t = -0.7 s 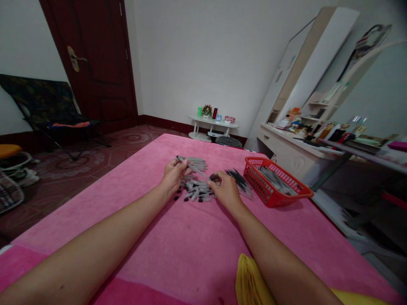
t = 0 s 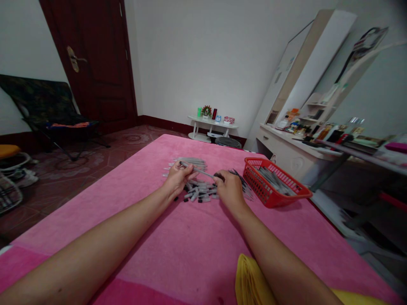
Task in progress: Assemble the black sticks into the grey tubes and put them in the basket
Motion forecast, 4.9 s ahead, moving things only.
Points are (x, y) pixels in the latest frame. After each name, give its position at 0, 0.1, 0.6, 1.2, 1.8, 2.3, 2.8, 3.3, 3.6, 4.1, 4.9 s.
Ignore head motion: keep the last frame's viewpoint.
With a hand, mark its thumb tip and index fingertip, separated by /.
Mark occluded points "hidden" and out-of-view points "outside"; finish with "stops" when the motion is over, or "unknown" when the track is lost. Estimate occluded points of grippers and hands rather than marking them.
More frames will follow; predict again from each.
grey pen tube: (198, 171) (199, 172) (216, 167) hidden hidden hidden hidden hidden hidden hidden hidden
clear pen cap: (214, 178) (213, 178) (223, 172) hidden hidden hidden hidden hidden hidden hidden hidden
grey pen tube: hidden hidden hidden hidden hidden (185, 173) (187, 172) (190, 173) (185, 157) (192, 165) (192, 166)
black ink refill stick: hidden hidden hidden hidden hidden hidden (228, 187) (216, 177) (216, 177) (212, 177) (214, 174)
left hand: (195, 165)/(189, 164) (196, 165)/(189, 164) (200, 169)/(198, 168) (188, 178)/(192, 175) (188, 179)/(190, 177) (185, 175)/(191, 172) (186, 173)/(191, 170) (190, 173)/(196, 171) (188, 159)/(184, 158) (191, 160)/(190, 160) (190, 160)/(191, 162)
right hand: (216, 178)/(213, 181) (217, 178)/(215, 183) (224, 169)/(225, 176) (265, 163)/(265, 163) (225, 188)/(222, 187) (230, 186)/(227, 184) (236, 188)/(235, 188) (224, 180)/(221, 179) (222, 180)/(219, 178) (219, 179)/(216, 179) (222, 177)/(219, 177)

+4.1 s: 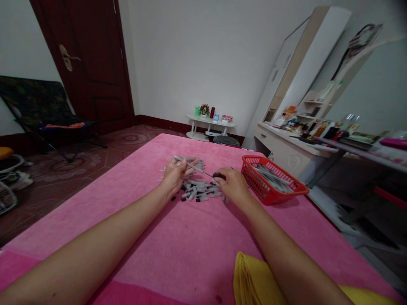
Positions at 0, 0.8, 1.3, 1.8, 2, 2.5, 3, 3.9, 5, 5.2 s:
grey pen tube: (189, 164) (189, 165) (188, 164) (191, 167) (197, 170) (176, 157) (176, 158) (195, 167) (199, 170) (200, 170)
left hand: (188, 159)/(187, 159) (186, 159)/(188, 161) (184, 160)/(186, 161) (194, 163)/(193, 164) (199, 165)/(198, 166) (173, 155)/(175, 155) (182, 155)/(180, 158) (194, 161)/(191, 164) (197, 165)/(194, 166) (199, 166)/(195, 166)
right hand: (216, 178)/(213, 178) (220, 175)/(216, 175) (219, 176)/(216, 176) (218, 176)/(215, 176) (216, 173)/(215, 172) (206, 185)/(203, 183) (186, 203)/(178, 199) (215, 177)/(214, 173) stops

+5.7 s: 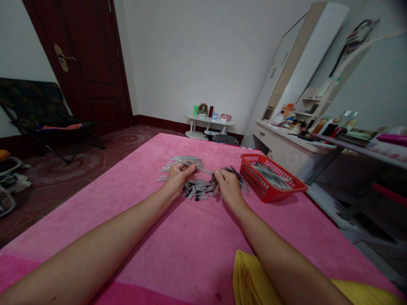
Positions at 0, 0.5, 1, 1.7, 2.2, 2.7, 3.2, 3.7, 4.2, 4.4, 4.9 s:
grey pen tube: (200, 169) (200, 169) (200, 170) (199, 168) (194, 165) (193, 165) (201, 171) (205, 174) (206, 177) (206, 179) (208, 175)
small black pen tip: (213, 175) (213, 173) (214, 174) (213, 172) (208, 168) (206, 169) hidden hidden hidden hidden hidden
clear pen cap: hidden hidden hidden hidden (209, 187) (214, 183) (221, 170) (216, 172) stops
left hand: (197, 166)/(194, 165) (198, 165)/(194, 165) (197, 165)/(194, 164) (197, 164)/(194, 163) (192, 161)/(190, 162) (191, 160)/(190, 162) (203, 174)/(205, 173) (204, 176)/(206, 176) (204, 180)/(206, 181) (203, 180)/(206, 182) (207, 176)/(210, 175)
right hand: (215, 170)/(213, 180) (213, 170)/(214, 178) (214, 170)/(214, 180) (215, 168)/(214, 177) (208, 184)/(209, 188) (215, 183)/(213, 184) (221, 167)/(222, 167) (217, 170)/(218, 170) (218, 174)/(218, 177) (218, 176)/(219, 179) (218, 173)/(215, 176)

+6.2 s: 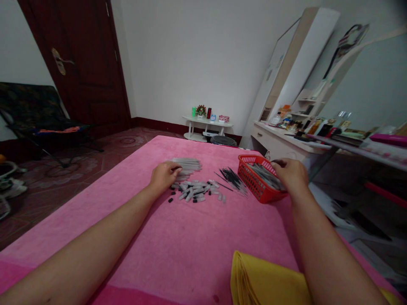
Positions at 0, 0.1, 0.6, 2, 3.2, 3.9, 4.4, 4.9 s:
grey pen tube: (180, 172) (181, 173) (182, 177) (193, 179) (188, 174) (197, 180) stops
black ink refill stick: hidden hidden (222, 185) (209, 179) hidden hidden hidden hidden
left hand: (181, 170)/(182, 168) (181, 173)/(181, 172) (182, 180)/(184, 177) (194, 180)/(199, 180) (192, 174)/(196, 172) (197, 181)/(202, 179) (199, 183)/(203, 182) (199, 184)/(205, 183)
right hand: (272, 164)/(272, 163) (264, 161)/(263, 161) (229, 188)/(228, 184) (218, 183)/(212, 182) (211, 184)/(207, 179) (209, 183)/(209, 181) (210, 183)/(207, 182) (208, 180)/(209, 190)

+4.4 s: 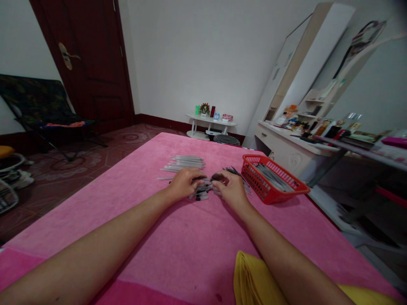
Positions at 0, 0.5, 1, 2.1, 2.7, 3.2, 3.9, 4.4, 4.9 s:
grey pen tube: (203, 180) (204, 180) (204, 179) (204, 181) (204, 181) (193, 163) (191, 164) (197, 168) (198, 169)
clear pen cap: hidden hidden hidden hidden hidden (213, 188) (214, 178) stops
left hand: (203, 181)/(207, 180) (204, 182)/(209, 181) (203, 181)/(208, 180) (204, 183)/(208, 183) (204, 183)/(208, 183) (199, 168)/(199, 165) (189, 158)/(185, 159) (192, 161)/(189, 161) (193, 162)/(189, 161)
right hand: (215, 182)/(212, 180) (213, 178)/(213, 188) (212, 181)/(213, 184) (211, 182)/(213, 187) (211, 179)/(214, 190) (215, 190)/(210, 186) (215, 180)/(213, 177) stops

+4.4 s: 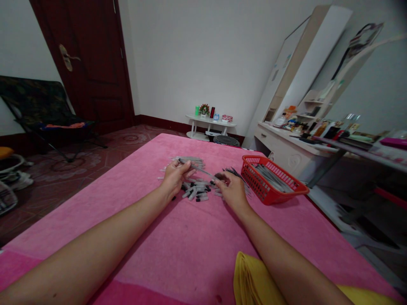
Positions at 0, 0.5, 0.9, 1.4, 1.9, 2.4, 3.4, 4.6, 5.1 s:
grey pen tube: (196, 169) (198, 170) (199, 170) (201, 171) (204, 172) (273, 168) hidden hidden hidden
grey pen tube: hidden hidden hidden hidden hidden hidden (188, 171) (193, 175) (195, 176)
left hand: (192, 162)/(189, 162) (192, 163)/(189, 162) (194, 164)/(190, 163) (198, 166)/(189, 165) (205, 167)/(197, 165) (182, 170)/(180, 170) (188, 174)/(192, 172) (191, 176)/(197, 174) (192, 177)/(198, 174)
right hand: (216, 181)/(214, 178) (218, 180)/(215, 178) (218, 180)/(214, 179) (219, 181)/(218, 180) (215, 186)/(218, 190) (275, 162)/(280, 164) (236, 179)/(234, 177) (232, 174)/(229, 174) (231, 175)/(228, 175)

